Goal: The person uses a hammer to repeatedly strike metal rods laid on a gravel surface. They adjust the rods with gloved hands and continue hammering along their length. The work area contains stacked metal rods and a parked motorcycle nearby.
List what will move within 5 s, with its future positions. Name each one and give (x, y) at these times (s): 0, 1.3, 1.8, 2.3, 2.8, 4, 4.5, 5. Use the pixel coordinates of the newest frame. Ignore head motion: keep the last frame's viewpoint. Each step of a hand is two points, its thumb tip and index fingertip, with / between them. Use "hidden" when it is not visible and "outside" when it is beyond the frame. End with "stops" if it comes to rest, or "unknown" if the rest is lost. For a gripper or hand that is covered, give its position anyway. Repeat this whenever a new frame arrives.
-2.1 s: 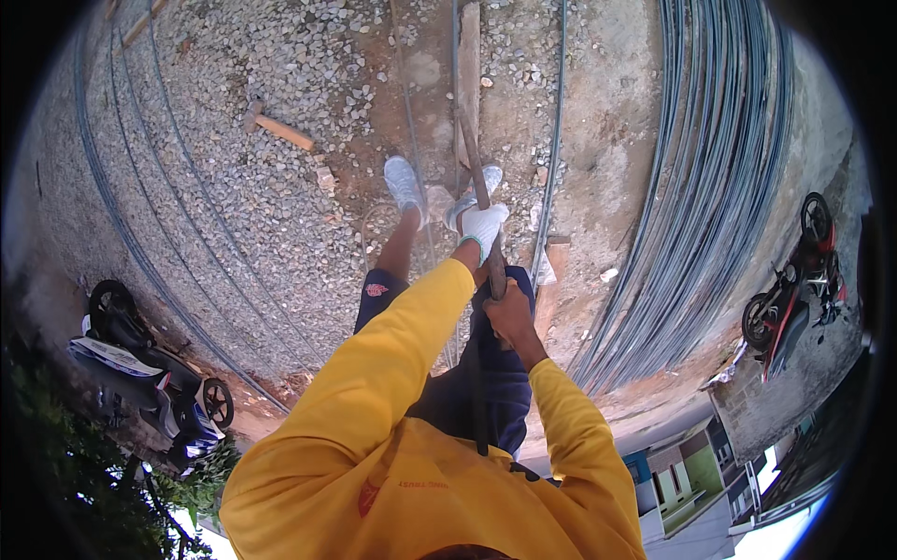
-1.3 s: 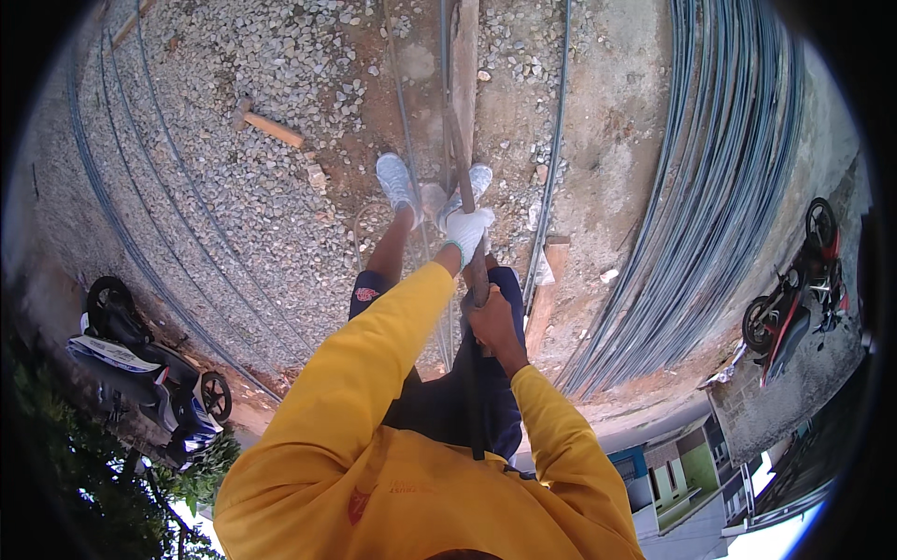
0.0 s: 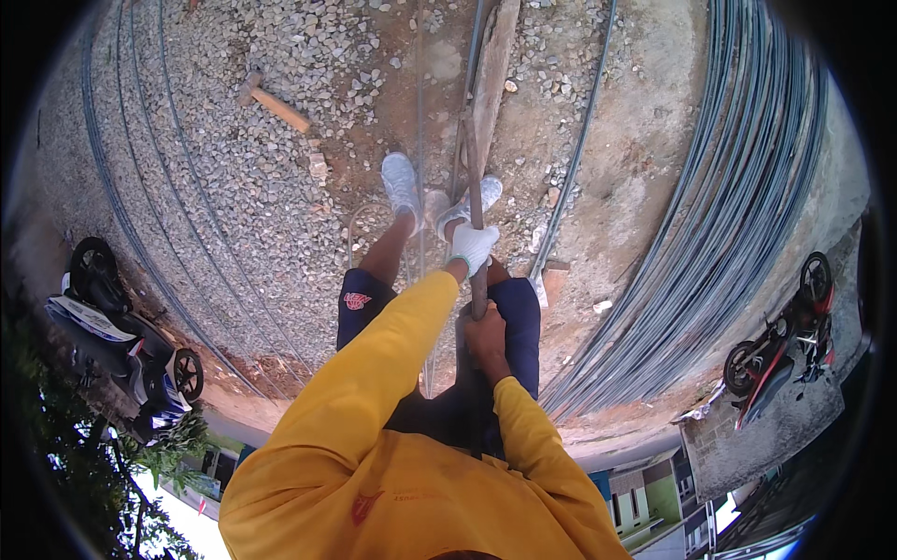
rusty metal pipe lever: (476, 224) (535, 269) (553, 254) (536, 267) (508, 254) (549, 248) (530, 249) (522, 246)
left hand: (496, 225)/(490, 238) (555, 284)/(548, 295) (569, 261)/(559, 267) (555, 267)/(546, 276) (525, 259)/(517, 268) (572, 252)/(558, 258) (548, 262)/(539, 267) (539, 265)/(532, 270)
right hand: (469, 315)/(480, 308) (532, 382)/(543, 372) (552, 349)/(561, 340) (522, 358)/(531, 353) (481, 348)/(493, 341) (543, 324)/(547, 321) (524, 325)/(533, 313) (511, 323)/(523, 312)

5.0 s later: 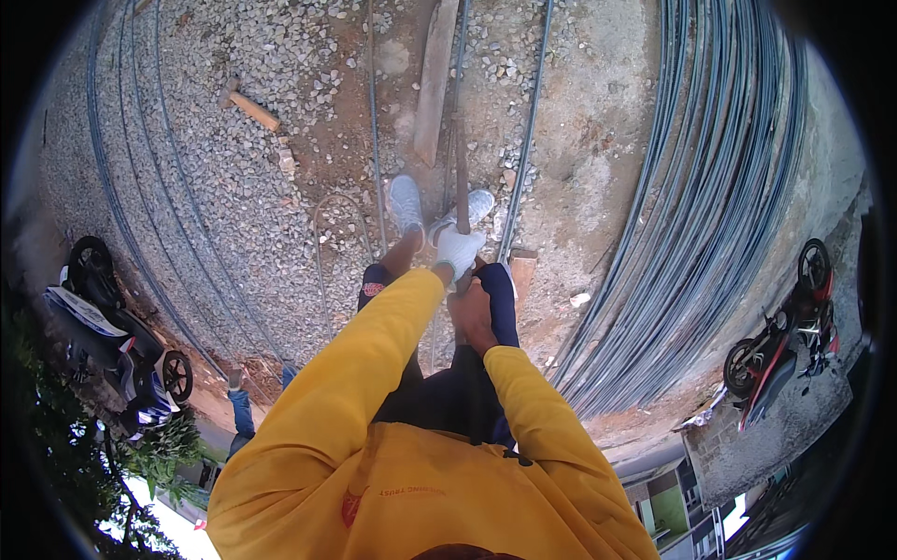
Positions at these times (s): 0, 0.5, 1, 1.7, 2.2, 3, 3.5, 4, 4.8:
rusty metal pipe lever: (462, 217) (473, 212) (480, 207) (453, 241) (442, 226) (491, 235) (486, 239) (510, 253) (489, 267)
long straight steel rebar rod: (451, 140) (451, 140) (451, 140) (451, 140) (451, 140) (451, 140) (441, 181) stops
left hand: (482, 236)/(476, 242) (497, 225)/(488, 231) (510, 206)/(504, 215) (479, 256)/(471, 264) (470, 228)/(468, 237) (451, 224)/(454, 233) (446, 179)/(444, 182) (455, 188)/(446, 186) (454, 184)/(444, 185)
right hand: (454, 296)/(469, 286) (466, 292)/(476, 290) (484, 276)/(491, 273) (435, 326)/(447, 321) (421, 305)/(434, 305) (499, 287)/(500, 282) (485, 315)/(492, 305) (514, 341)/(518, 324) (493, 365)/(498, 347)

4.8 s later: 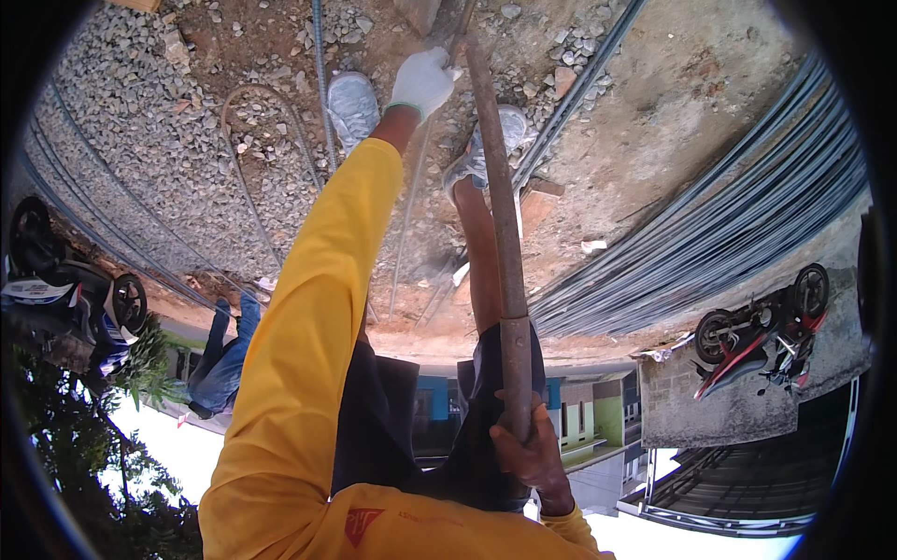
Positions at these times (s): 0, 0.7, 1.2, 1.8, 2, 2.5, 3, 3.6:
rusty metal pipe lever: (507, 245) (455, 235) (451, 231) (450, 230) (445, 221) (470, 218) (544, 240) (530, 282)
long straight steel rebar rod: (448, 63) (443, 65) (460, 59) (460, 59) (460, 59) (460, 59) (460, 59) (473, 80)
left hand: (461, 68)/(442, 67) (454, 63)/(439, 61) (487, 299)/(463, 304) (469, 266)/(460, 272) (462, 260)/(454, 260) (493, 262)/(477, 261) (430, 130)/(406, 116) (465, 135)/(443, 128)
right hand: (491, 433)/(503, 396) (417, 394)/(434, 373) (421, 361)/(442, 344) (425, 336)/(444, 321) (414, 329)/(432, 314) (438, 342)/(450, 323) (504, 370)/(519, 352) (520, 433)/(532, 407)

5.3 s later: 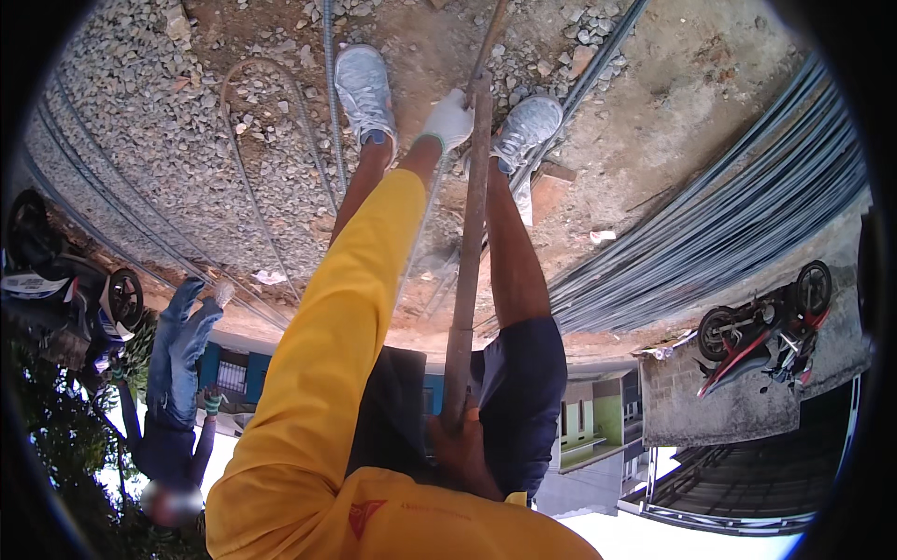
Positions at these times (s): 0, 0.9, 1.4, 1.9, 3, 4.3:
rusty metal pipe lever: (469, 259) (443, 250) (463, 237) (466, 222) (520, 303) (649, 190)
long straight steel rebar rod: (484, 59) (498, 19) (498, 19) (498, 19) (498, 19) outside
left hand: (472, 106)/(465, 104) (467, 278)/(456, 284) (485, 265)/(478, 243) (485, 250)/(480, 252) (517, 291)/(503, 291) (517, 42)/(491, 39)
right hand: (432, 417)/(455, 397) (405, 362)/(423, 346) (437, 345)/(456, 326) (441, 322)/(459, 304) (492, 391)/(503, 370) (640, 405)/(658, 357)

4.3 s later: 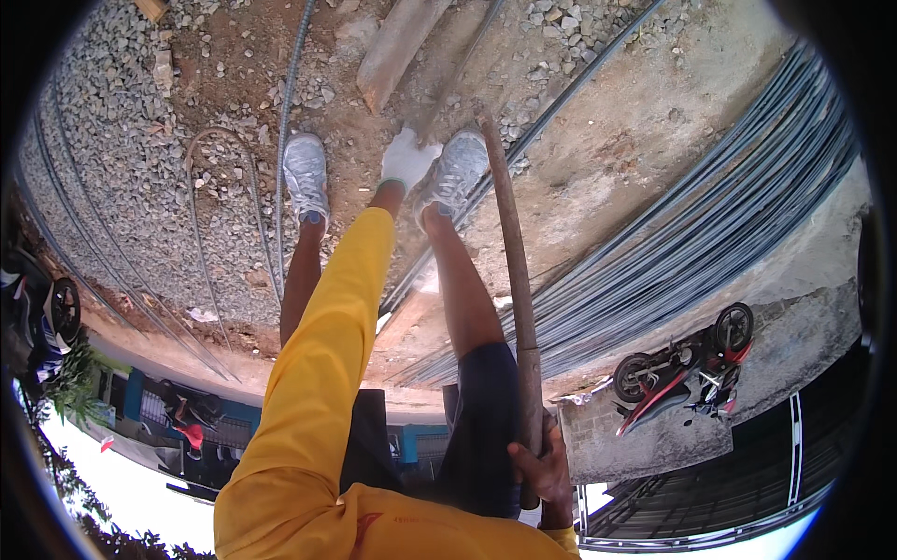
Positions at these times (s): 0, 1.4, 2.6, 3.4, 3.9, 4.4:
rusty metal pipe lever: (520, 287) (498, 295) (427, 292) (398, 283) (360, 271) (399, 299)
long straight steel rebar rod: (442, 101) (434, 118) (404, 132) (423, 119) stops
left hand: (438, 146)/(417, 140) (436, 155)/(424, 169) (407, 167)/(391, 173) (424, 292)/(407, 291) (385, 279)/(370, 274) (440, 306)/(422, 303)
right hand: (508, 446)/(525, 411) (487, 490)/(512, 451) (397, 438)/(418, 418) (363, 403)/(382, 389) (320, 383)/(335, 371) (365, 408)/(372, 397)

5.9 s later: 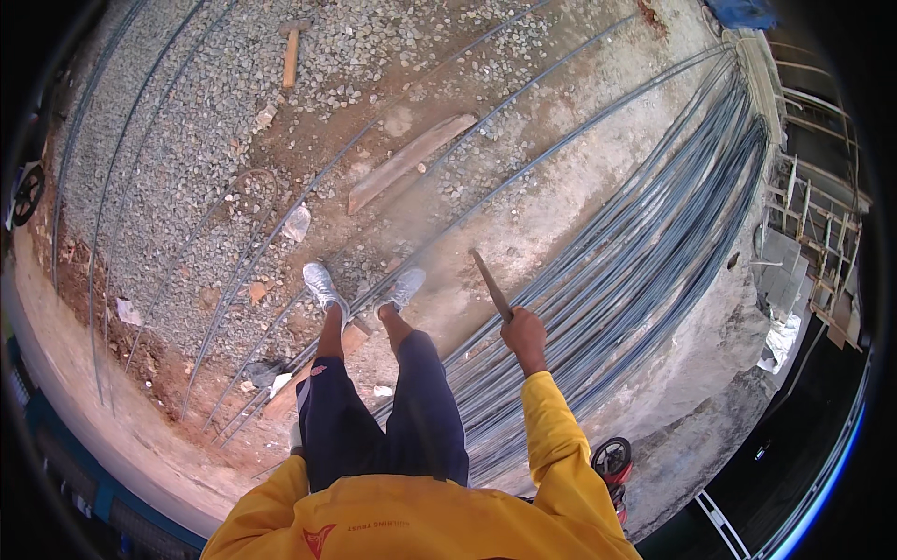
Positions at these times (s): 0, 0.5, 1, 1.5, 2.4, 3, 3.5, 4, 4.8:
rusty metal pipe lever: (495, 291) (484, 292) (513, 289) (418, 161) (327, 101) (290, 112) stops
wooden-handled hammer: (292, 53) (292, 53) (292, 53) (292, 53) (292, 53) (292, 53) (292, 53) (294, 50) (320, 98)
long straight steel rebar rod: (399, 193) (399, 193) (399, 193) (399, 193) (388, 224) (382, 219) (377, 202) (380, 202) (372, 205)
left hand: (316, 424)/(312, 425) (291, 374)/(280, 373) (365, 422)/(356, 427) (335, 293)/(326, 296) (361, 251)/(353, 251) (355, 245)/(347, 248) (353, 232)/(342, 240) stops
right hand: (511, 321)/(513, 318) (500, 329)/(506, 324) (535, 326)/(542, 322) (512, 203)/(502, 179) (354, 119)/(346, 112) (409, 175)/(384, 162) (368, 144)/(358, 132) (295, 82)/(295, 64) (308, 109)/(312, 105)

